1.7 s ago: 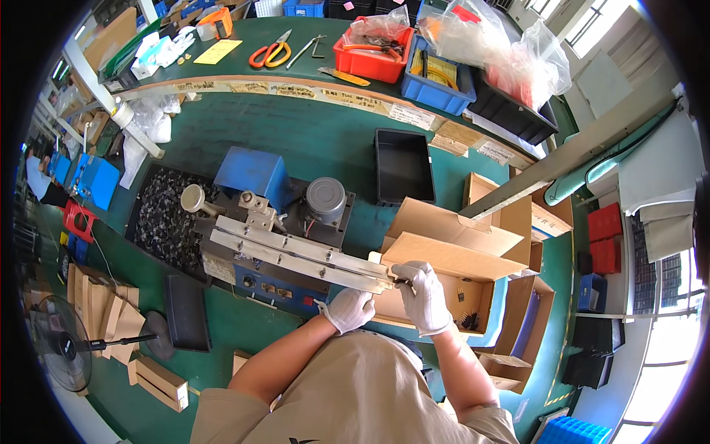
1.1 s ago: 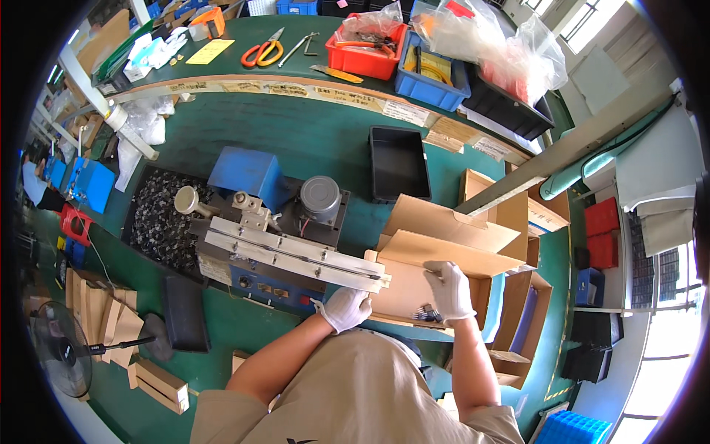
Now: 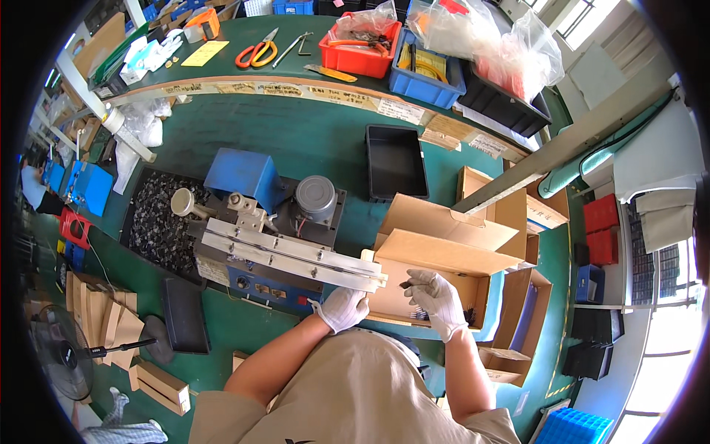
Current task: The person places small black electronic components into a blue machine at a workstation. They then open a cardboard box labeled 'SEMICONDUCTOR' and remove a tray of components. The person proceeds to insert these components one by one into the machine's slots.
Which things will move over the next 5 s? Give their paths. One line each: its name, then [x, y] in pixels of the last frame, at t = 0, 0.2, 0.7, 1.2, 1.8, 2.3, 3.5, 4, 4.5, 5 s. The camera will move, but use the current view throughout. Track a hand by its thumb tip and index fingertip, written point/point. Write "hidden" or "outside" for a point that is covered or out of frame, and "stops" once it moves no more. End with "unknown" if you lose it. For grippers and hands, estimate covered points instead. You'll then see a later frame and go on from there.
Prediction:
small black electronic component: [405, 285] [400, 286] [390, 288] [387, 279] hidden hidden hidden hidden hidden hidden
small black electronic component: hidden hidden hidden hidden hidden [391, 277] [397, 282] [376, 279] hidden hidden
small black electronic component: hidden hidden hidden hidden hidden hidden hidden hidden [466, 277] [449, 276]
right hand: [414, 289]/[410, 275] [412, 285]/[410, 274] [392, 288]/[393, 283] [394, 284]/[395, 277] [399, 271]/[399, 262] [384, 277]/[385, 268] [408, 285]/[400, 276] [384, 283]/[381, 268] [458, 273]/[462, 278] [451, 276]/[448, 285]

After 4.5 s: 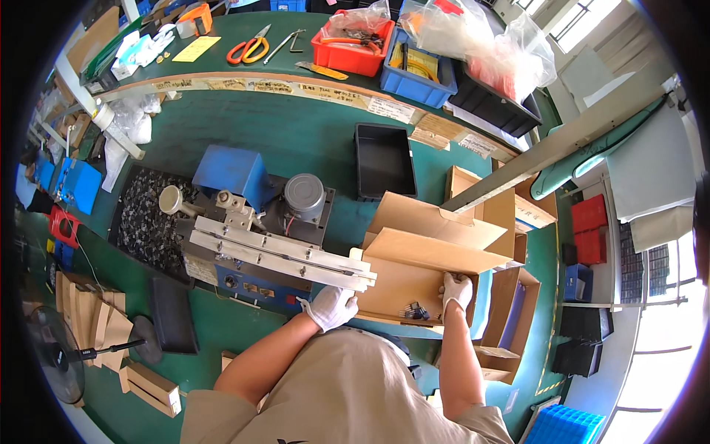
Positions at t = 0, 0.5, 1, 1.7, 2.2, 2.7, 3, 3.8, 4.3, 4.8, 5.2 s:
small black electronic component: [455, 276] [438, 275] [413, 284] [378, 281] [369, 277] hidden hidden hidden hidden hidden hidden
small black electronic component: hidden hidden hidden hidden hidden [412, 303] [409, 299] [397, 288] [389, 288] [379, 281] [367, 278]
right hand: [447, 272]/[451, 277] [440, 275]/[437, 284] [412, 288]/[417, 285] [387, 283]/[381, 272] [383, 277]/[385, 264] [408, 307]/[419, 302] [392, 297]/[407, 299] [397, 290]/[405, 291] [394, 291]/[398, 287] [393, 286]/[389, 281] [379, 282]/[373, 270]

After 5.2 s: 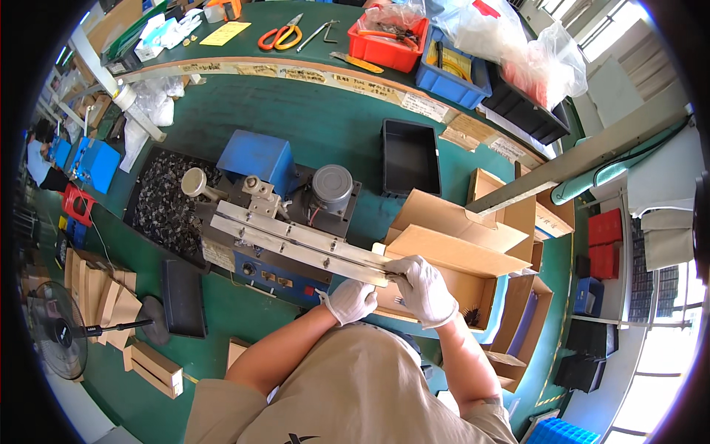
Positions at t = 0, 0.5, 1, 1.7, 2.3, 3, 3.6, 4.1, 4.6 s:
small black electronic component: [411, 304] [409, 301] [426, 282] [410, 277] [391, 272] hidden hidden hidden hidden
small black electronic component: [402, 302] [402, 302] [402, 302] [402, 302] [402, 302] [416, 287] [400, 274] hidden hidden
right hand: [400, 279]/[396, 266] [412, 307]/[419, 296] [425, 285]/[418, 281] [420, 282]/[414, 273] [402, 278]/[397, 262] [409, 292]/[410, 286] [407, 281]/[401, 258] [418, 268]/[422, 251] [425, 312]/[436, 306]

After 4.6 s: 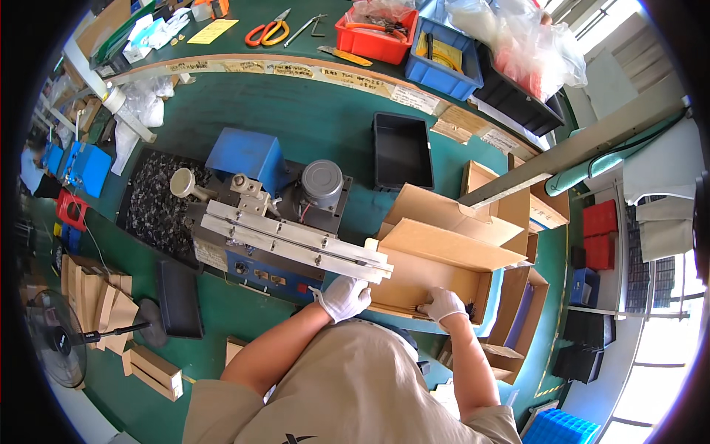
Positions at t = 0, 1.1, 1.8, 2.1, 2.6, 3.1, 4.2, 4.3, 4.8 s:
small black electronic component: [422, 307] [414, 273] [396, 270] [385, 271] hidden hidden hidden hidden hidden
small black electronic component: hidden [410, 307] [410, 307] [412, 307] [414, 307] [417, 282] [387, 272] hidden hidden
bunch of small black components: [470, 310] [470, 310] [470, 310] [470, 310] [470, 310] [470, 310] [470, 310] [465, 310] [453, 310]
right hand: [420, 307]/[431, 300] [411, 278]/[406, 268] [408, 276]/[398, 263] [394, 274]/[386, 261] [410, 304]/[425, 298] [406, 284]/[408, 283] [405, 270]/[410, 251] [447, 270]/[451, 260] [454, 301]/[462, 301]

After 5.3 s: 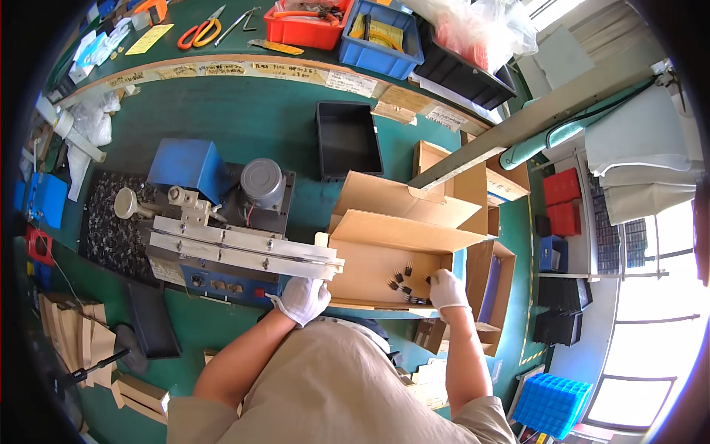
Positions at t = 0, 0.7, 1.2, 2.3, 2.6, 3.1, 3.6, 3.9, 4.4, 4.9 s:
small black electronic component: hidden hidden [366, 271] [358, 267] [337, 267] hidden hidden hidden hidden hidden
small black electronic component: hidden hidden hidden hidden hidden [364, 269] [364, 264] [342, 265] hidden hidden
bunch of small black components: [407, 287] [380, 288] [347, 291] stops
right hand: [429, 279]/[432, 282] [394, 276]/[401, 271] [362, 290]/[374, 280] [365, 267]/[364, 262] [351, 270]/[345, 263] [362, 271]/[371, 261] [371, 268]/[363, 256] [355, 271]/[344, 256] [338, 266]/[342, 259] [346, 269]/[348, 262]

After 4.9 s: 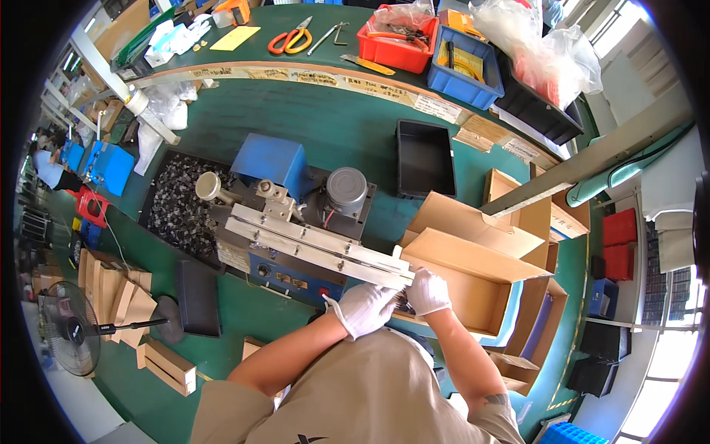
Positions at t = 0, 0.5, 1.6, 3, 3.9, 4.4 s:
small black electronic component: hidden [419, 283] [426, 293] hidden [446, 281] [427, 281]
left hand: [391, 306]/[396, 294] [338, 259]/[339, 251] [349, 267]/[352, 262] [405, 306]/[396, 280] [403, 286]/[410, 276] [401, 283]/[404, 266]
right hand: [410, 283]/[412, 277] [419, 282]/[416, 277] [424, 297]/[425, 289] [405, 291]/[416, 287] [446, 282]/[442, 281] [433, 286]/[430, 264]

